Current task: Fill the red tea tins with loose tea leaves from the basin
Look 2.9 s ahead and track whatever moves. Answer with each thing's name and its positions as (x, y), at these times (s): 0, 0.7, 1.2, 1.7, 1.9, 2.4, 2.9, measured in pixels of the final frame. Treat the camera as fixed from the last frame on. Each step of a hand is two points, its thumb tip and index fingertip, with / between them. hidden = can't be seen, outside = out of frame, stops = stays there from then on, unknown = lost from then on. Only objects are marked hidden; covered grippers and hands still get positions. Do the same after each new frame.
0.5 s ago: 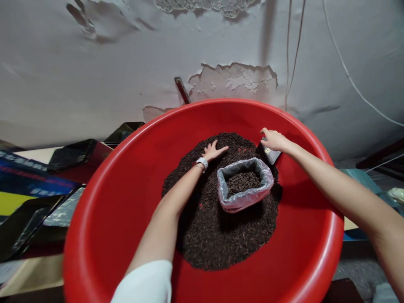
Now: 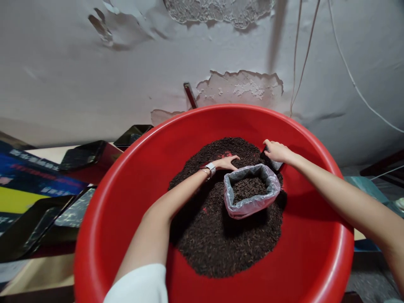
handful of loose tea leaves: (236, 162) (250, 154) (255, 184) hidden hidden hidden hidden
handful of loose tea leaves: hidden hidden hidden hidden hidden (220, 186) (252, 151)
left hand: (238, 172)/(240, 161) (257, 164)/(258, 149) (256, 163)/(256, 151) (215, 209)/(214, 175) (225, 210)/(226, 179) (227, 194)/(224, 181) (266, 165)/(261, 149)
right hand: (265, 151)/(264, 145) (268, 145)/(267, 138) (268, 144)/(267, 136) (265, 144)/(262, 137) (264, 145)/(260, 138) stops

